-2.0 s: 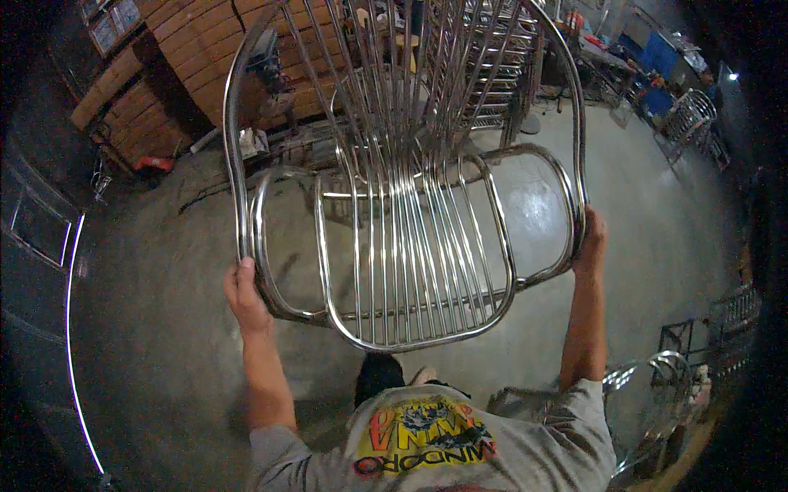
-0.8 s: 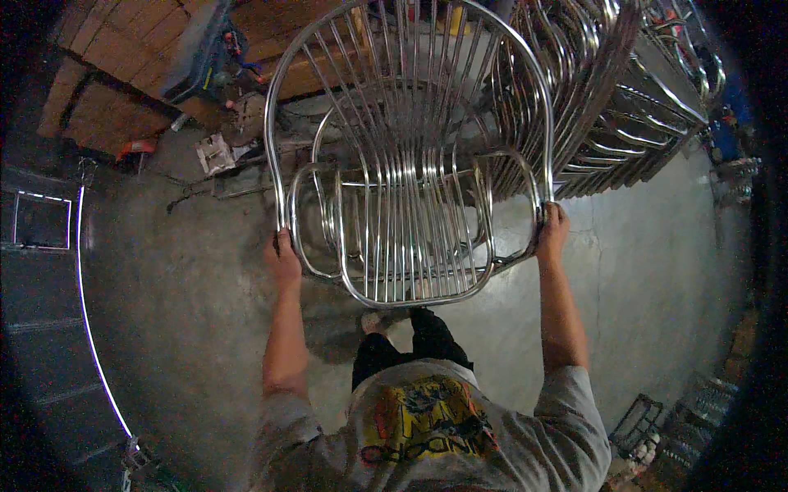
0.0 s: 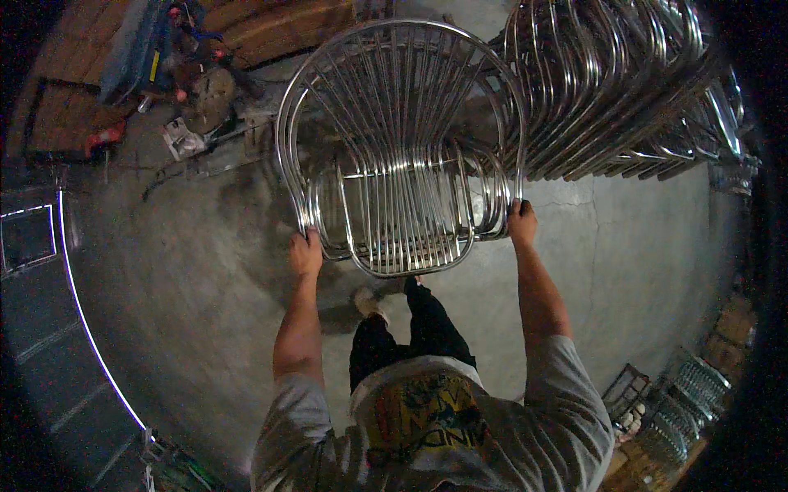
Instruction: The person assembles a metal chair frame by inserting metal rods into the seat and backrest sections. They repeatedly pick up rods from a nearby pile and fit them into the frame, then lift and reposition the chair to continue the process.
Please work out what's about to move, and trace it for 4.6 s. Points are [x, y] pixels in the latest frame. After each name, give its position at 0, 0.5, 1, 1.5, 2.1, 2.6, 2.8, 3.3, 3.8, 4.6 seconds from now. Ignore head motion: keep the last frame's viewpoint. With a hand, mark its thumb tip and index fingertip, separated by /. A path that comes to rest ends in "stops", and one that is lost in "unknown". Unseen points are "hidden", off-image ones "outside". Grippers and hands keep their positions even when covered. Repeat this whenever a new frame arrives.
chrome chair with slatted seat and back: [401, 154] [407, 154] [430, 174] stops
bare chrome chair frame: hidden hidden [525, 444] [525, 444] [535, 441] [535, 431] [544, 454] outside [458, 480] [440, 457]
left hand: [313, 226]/[304, 237] [314, 214]/[300, 214] [318, 311]/[312, 304] [445, 388]/[445, 377] [542, 452]/[536, 446] [547, 453]/[541, 444] [554, 485]/[545, 485] outside outside outside/[427, 489]
right hand: [516, 198]/[517, 204] [501, 240]/[521, 234] [417, 381]/[418, 377] [420, 457]/[420, 454] [479, 491]/[477, 488] [515, 487]/[511, 484] outside outside outside outside

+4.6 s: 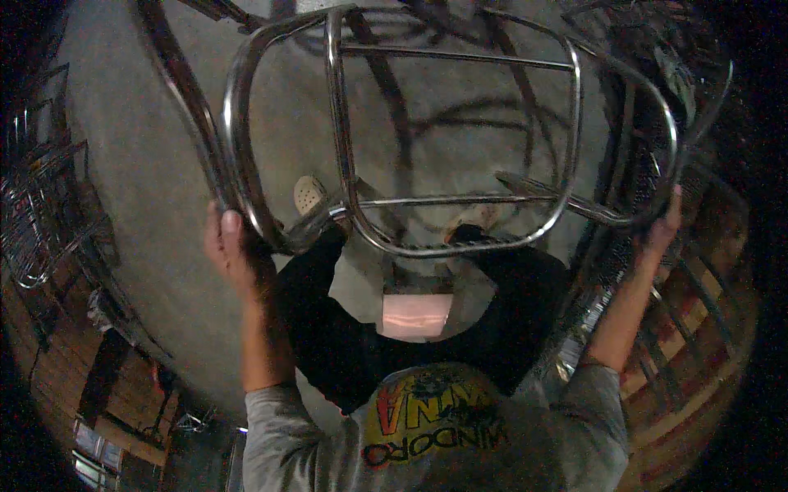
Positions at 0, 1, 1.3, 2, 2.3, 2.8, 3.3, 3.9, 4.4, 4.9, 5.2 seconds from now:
bare chrome chair frame: [449, 74] outside [446, 2] outside outside [432, 47] [448, 98] stops
short dark metal file: hidden hidden hidden hidden [426, 256] [448, 353] outside hidden hidden hidden hidden
left hand: [225, 211]/[233, 198] [250, 154]/[265, 142] [340, 164]/[338, 161] [412, 189]/[413, 184] [413, 249]/[419, 240] [445, 343]/[445, 334] unknown
right hand: [672, 190]/[660, 178] [673, 143]/[668, 128] [667, 170]/[665, 151] [634, 148]/[673, 145] [622, 154]/[663, 142] [615, 239]/[658, 243] [518, 83]/[508, 45] outside outside outside outside

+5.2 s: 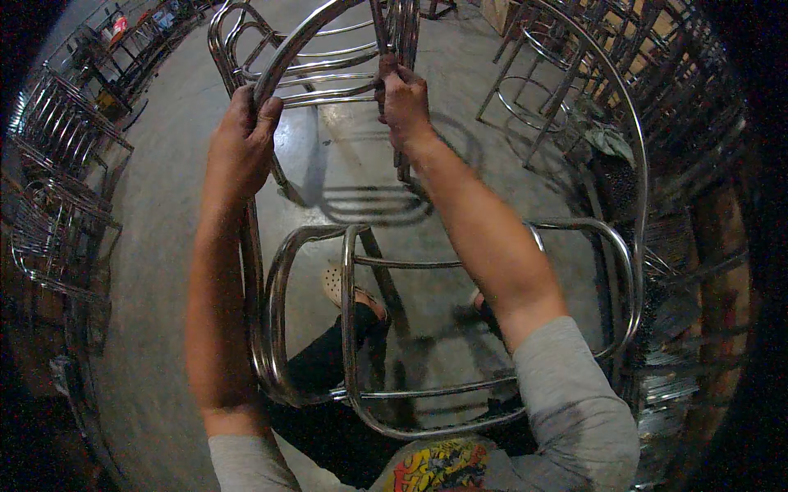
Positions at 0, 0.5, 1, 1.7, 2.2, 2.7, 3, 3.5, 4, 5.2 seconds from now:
bare chrome chair frame: [433, 261] [435, 263] [434, 259] [430, 256] [428, 260] [432, 261] [435, 263] [433, 258] [448, 266] [498, 245]
short dark metal file: [380, 32] [370, 54] [373, 43] [361, 38] [354, 42] [352, 55] [344, 52] [330, 54] [346, 123] [541, 50]
left hand: [277, 97]/[263, 96] [277, 99]/[263, 96] [276, 101]/[264, 100] [276, 99]/[262, 98] [277, 98]/[263, 95] [277, 98]/[266, 92] [275, 99]/[263, 92] [274, 96]/[264, 89] [284, 93]/[256, 72] [539, 70]/[526, 67]
right hand: [383, 55]/[379, 82] [371, 78]/[367, 109] [387, 71]/[392, 102] [370, 54]/[370, 86] [356, 69]/[352, 100] [367, 78]/[372, 108] [357, 67]/[362, 99] [336, 76]/[326, 109] [357, 143]/[356, 161] [616, 139]/[626, 122]

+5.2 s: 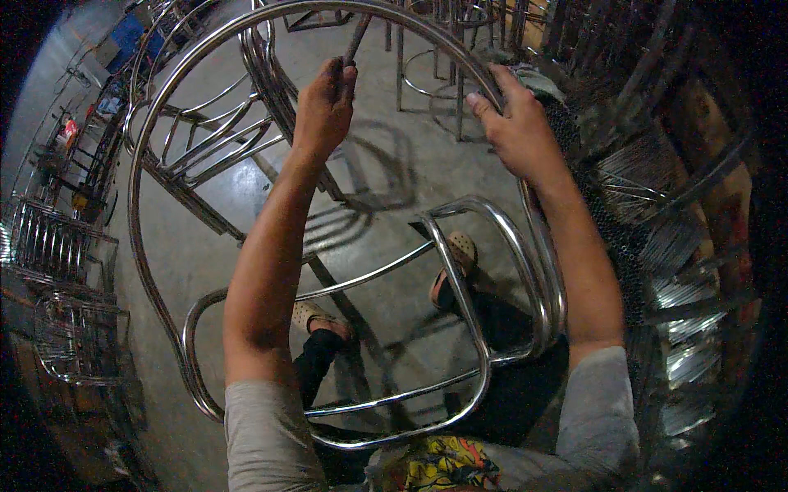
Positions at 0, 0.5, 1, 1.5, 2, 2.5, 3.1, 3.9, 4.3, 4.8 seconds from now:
bare chrome chair frame: [357, 273] [362, 272] [352, 278] [346, 282] [355, 275] [346, 281] [344, 281] [350, 291] [335, 281] [311, 257]
short dark metal file: [356, 42] [375, 45] [360, 58] [336, 44] [351, 42] [349, 59] [324, 41] [307, 95] [139, 415] [330, 457]
left hand: [356, 67]/[352, 67] [388, 67]/[394, 85] [363, 87]/[359, 103] [336, 69]/[332, 86] [365, 60]/[375, 80] [356, 85]/[358, 100] [338, 59]/[346, 79] [307, 123]/[301, 134] [164, 431]/[162, 423] [323, 428]/[326, 423]
right hand: [475, 97]/[492, 66] [476, 97]/[490, 70] [476, 95]/[488, 69] [478, 96]/[490, 66] [481, 98]/[493, 72] [485, 98]/[497, 73] [485, 101]/[499, 73] [483, 114]/[500, 73] [527, 253]/[525, 241] [493, 202]/[501, 188]

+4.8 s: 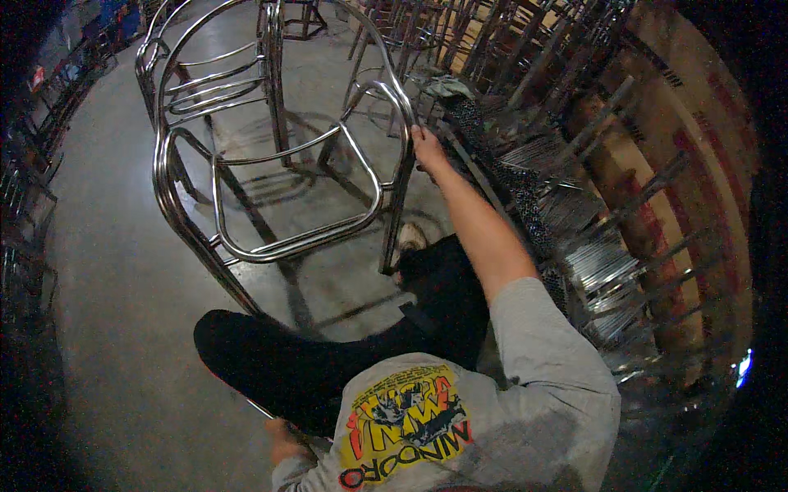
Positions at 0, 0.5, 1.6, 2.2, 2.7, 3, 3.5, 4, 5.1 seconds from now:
bare chrome chair frame: [281, 154] [286, 148] [286, 148] [286, 148] [286, 148] [284, 161] [306, 151] stops
long thin bent steel rod: hidden hidden hidden outside [323, 97] [326, 99] [366, 95] [369, 97] [359, 102]
left hand: [253, 370]/[255, 370] [266, 343]/[265, 346] [127, 298]/[120, 294] [138, 46]/outside [222, 92]/[200, 74] [159, 98]/[147, 99] [197, 42]/[191, 31] [204, 31]/[192, 27] [238, 12]/[226, 4]
right hand: [410, 125]/[415, 127] [474, 146]/[486, 144] [635, 20]/[642, 24] [479, 207]/[470, 209] [353, 209]/[348, 215] [357, 208]/[360, 209] [398, 204]/[395, 208] [399, 202]/[391, 205] [397, 205]/[388, 211]

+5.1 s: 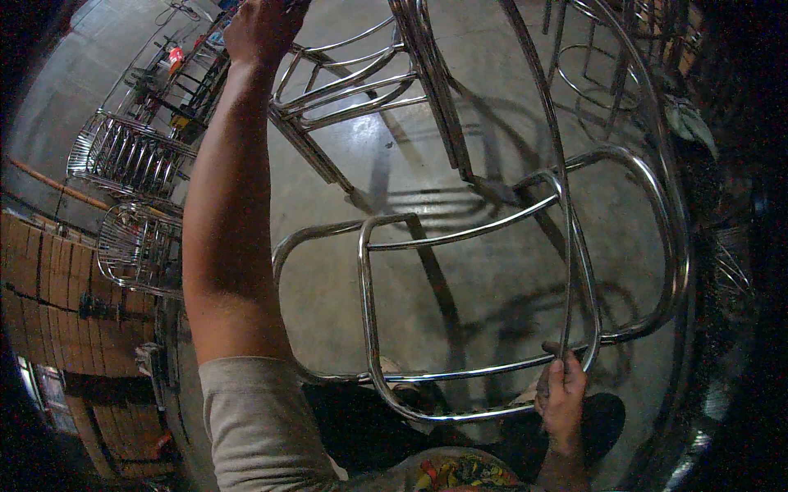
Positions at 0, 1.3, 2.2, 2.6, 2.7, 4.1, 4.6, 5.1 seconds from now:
bare chrome chair frame: [465, 231] [456, 234] [454, 232] [454, 240] [454, 240] [451, 252] [446, 249] [441, 245]
long thin bent steel rod: [557, 141] [436, 171] [440, 167] [462, 213] [460, 222] [493, 265] [491, 263] [486, 260]
left hand: [303, 2]/outside outside outside [381, 134]/[358, 100] [434, 367]/[419, 346] [416, 422]/[416, 403] [426, 423]/[430, 402] [440, 421]/[444, 400]
right hand: [554, 358]/[545, 349] [512, 393]/[510, 378] [513, 379]/[512, 368] [494, 356]/[496, 363] [492, 352]/[495, 361] [507, 351]/[506, 357] [503, 347]/[500, 352] [497, 349]/[495, 352]

